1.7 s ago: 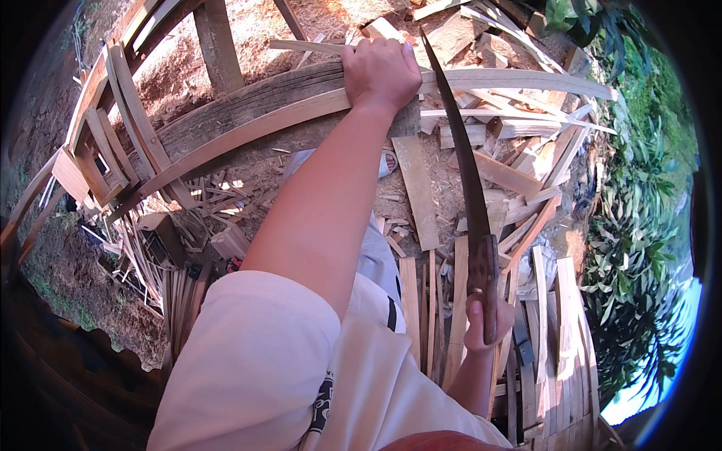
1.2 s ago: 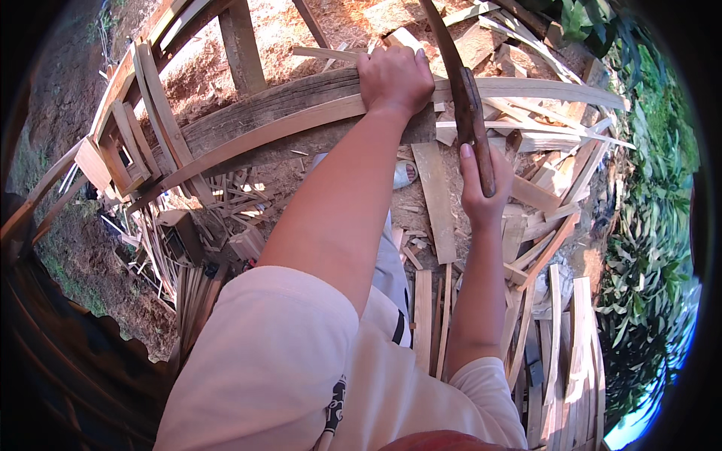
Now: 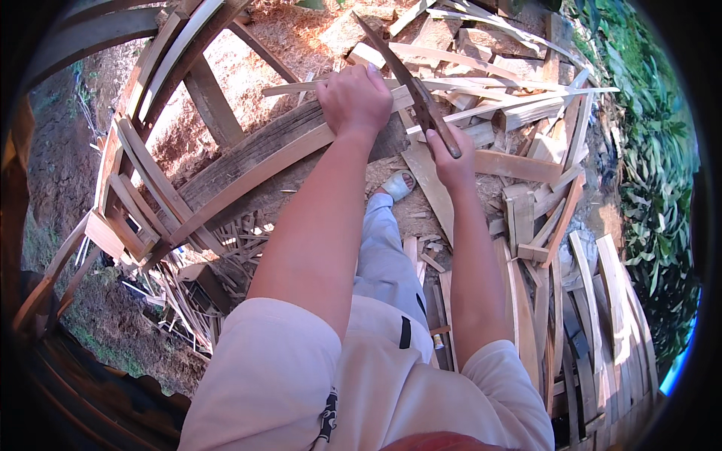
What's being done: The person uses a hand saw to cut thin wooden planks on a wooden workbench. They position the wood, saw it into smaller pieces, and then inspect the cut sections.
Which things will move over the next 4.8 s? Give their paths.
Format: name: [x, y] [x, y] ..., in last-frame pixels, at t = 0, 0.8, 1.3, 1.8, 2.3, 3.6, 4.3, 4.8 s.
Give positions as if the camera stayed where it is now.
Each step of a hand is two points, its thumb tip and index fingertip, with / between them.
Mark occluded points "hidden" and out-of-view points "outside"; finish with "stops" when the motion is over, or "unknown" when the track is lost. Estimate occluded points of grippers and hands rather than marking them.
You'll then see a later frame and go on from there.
hand saw: [411, 86] [409, 137] [415, 117] stops
long thin wooden plank: [276, 165] [248, 176] [249, 165] [241, 184] [280, 120] hidden hidden hidden
short thin wooden plank: [479, 90] [479, 90] [479, 90] [459, 64] [523, 168] outside outside outside
left hand: [371, 69]/[364, 79] [362, 69]/[355, 81] [351, 67]/[345, 88] [355, 66]/[350, 90] [359, 58]/[350, 66] [203, 356]/[204, 352] [224, 335]/[223, 335] [222, 315]/[225, 313]
right hand: [429, 135]/[432, 143] [443, 176]/[439, 181] [459, 110]/[462, 114] [493, 78]/[492, 72] [505, 179]/[512, 179] [239, 367]/[257, 353] [265, 345]/[284, 335] [286, 358]/[309, 348]

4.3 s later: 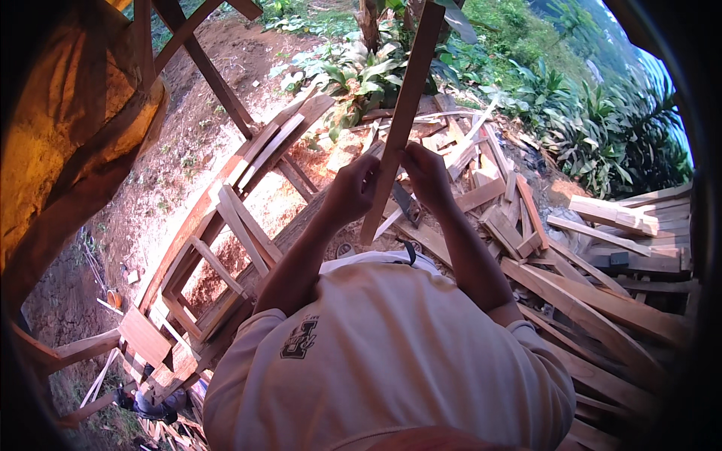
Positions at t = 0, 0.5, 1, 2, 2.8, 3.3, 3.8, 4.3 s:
short thin wooden plank: [403, 122] [410, 122] [444, 118] [485, 130] [492, 139] [441, 205] [274, 235] [237, 236]
left hand: [377, 174]/[378, 170] [372, 174]/[374, 170] [382, 173]/[386, 168] [404, 182]/[404, 176] [407, 184]/[409, 177] [397, 196]/[395, 195] [296, 241]/[280, 248] [261, 243]/[248, 252]
right hand: [399, 155]/[403, 161] [408, 150]/[414, 159] [413, 149]/[415, 156] [439, 137]/[436, 146] [445, 136]/[443, 140] [454, 153]/[455, 158] [477, 216]/[465, 198] [481, 227]/[475, 208]

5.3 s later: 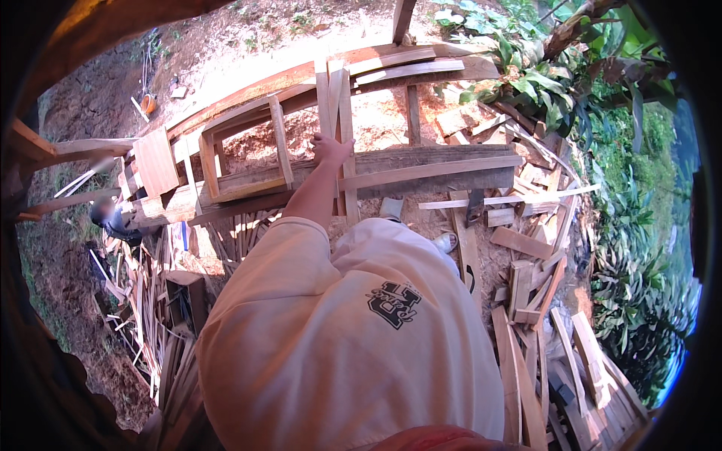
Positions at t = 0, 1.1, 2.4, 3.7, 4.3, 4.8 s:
bundle of wooden slats: [338, 135] [337, 134] [334, 134] [338, 129] [331, 131] [336, 120]
left hand: [352, 143]/[312, 136] [351, 142]/[312, 132] [348, 140]/[309, 131] [355, 138]/[313, 125] [346, 137]/[319, 128] [349, 133]/[323, 120]
right hand: [483, 288]/[493, 272] [469, 295]/[479, 283] [446, 308]/[454, 304] [457, 323]/[459, 322] [472, 268]/[475, 268] [415, 171]/[409, 173]

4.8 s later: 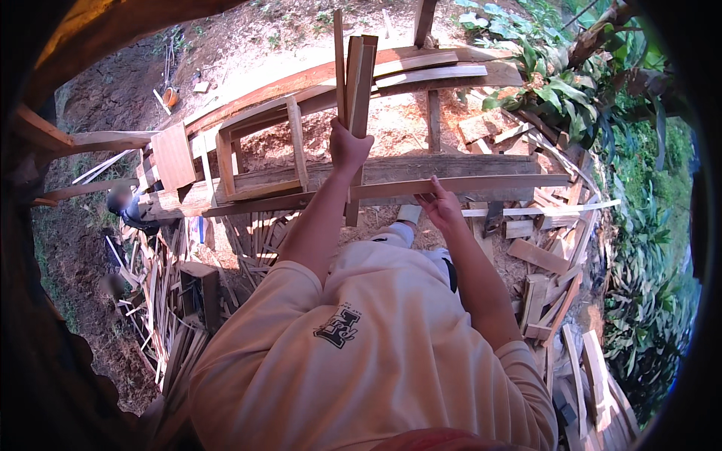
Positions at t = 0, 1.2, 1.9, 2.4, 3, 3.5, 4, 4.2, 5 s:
long thin wooden plank: [389, 189] [378, 190] [372, 224] stops
bundle of wooden slats: [354, 124] [376, 191] [510, 149] [528, 164] [471, 152] [458, 142] [462, 129] [467, 128] [475, 143]
left hand: [368, 137]/[343, 122] [374, 231]/[354, 195] [521, 181]/[507, 138] [539, 203]/[535, 171] [499, 173]/[464, 150] [452, 174]/[455, 151] [458, 177]/[455, 150] [472, 182]/[471, 157] [465, 185]/[465, 181]
right hand: [435, 179]/[429, 181] [452, 171]/[441, 176] [482, 242]/[480, 183] [487, 225]/[489, 204] [463, 220]/[461, 196] [447, 234]/[462, 198] [450, 236]/[464, 189] [457, 228]/[462, 189] [471, 219]/[465, 199]

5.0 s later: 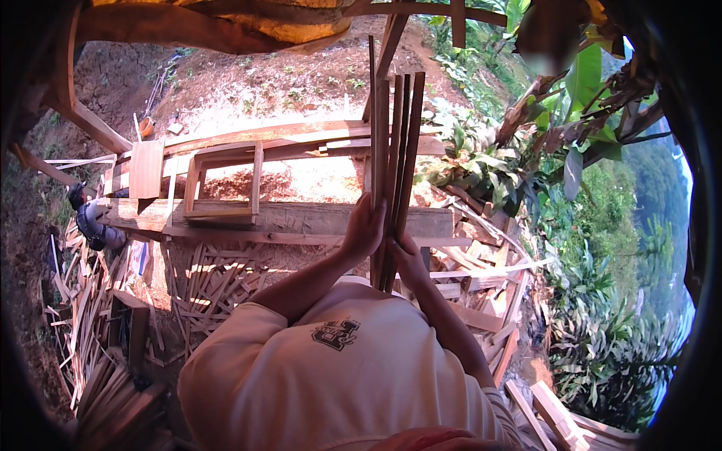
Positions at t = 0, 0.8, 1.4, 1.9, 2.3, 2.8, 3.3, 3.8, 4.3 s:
bundle of wooden slats: [391, 175] [398, 179] [414, 185] [402, 179] [402, 181] [406, 178] [406, 177] [406, 174] [382, 172]
left hand: [381, 200]/[383, 201] [388, 203]/[386, 207] [392, 210]/[395, 208] [402, 227]/[401, 212] [404, 237]/[400, 215] [399, 243]/[390, 225] [395, 239]/[387, 222] [398, 233]/[389, 217] [384, 224]/[383, 210]
right hand: [389, 239]/[385, 225] [384, 241]/[384, 230] [397, 226]/[397, 218] [386, 240]/[390, 225] [408, 232]/[424, 229] [419, 144]/[422, 143] [421, 134]/[428, 133] [450, 133]/[457, 136] [396, 187]/[414, 170]

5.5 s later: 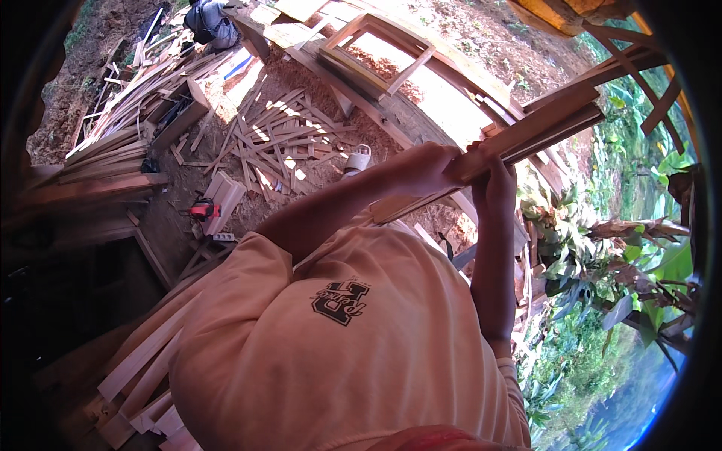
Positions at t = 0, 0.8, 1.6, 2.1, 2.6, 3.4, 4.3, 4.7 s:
bundle of wooden slats: [487, 156] outside [414, 21] [432, 27] [368, 13] [355, 22] stops
rectangular wooden frame: [377, 56] [377, 56] [386, 81] [379, 77] [363, 24] stops
left hand: [462, 181]/[450, 170] [376, 40]/[378, 24] [341, 72]/[336, 68] [335, 71]/[327, 68] [342, 23]/outside [334, 21]/[340, 15] [330, 28]/[340, 18] [333, 28]/[338, 21]
right hand: [487, 149]/[483, 143] [373, 15]/[378, 14] [374, 40]/[381, 36] [384, 40]/[392, 34] [344, 40]/[353, 31] [347, 52]/[349, 41] [335, 46]/[343, 33] [337, 52]/[344, 39]

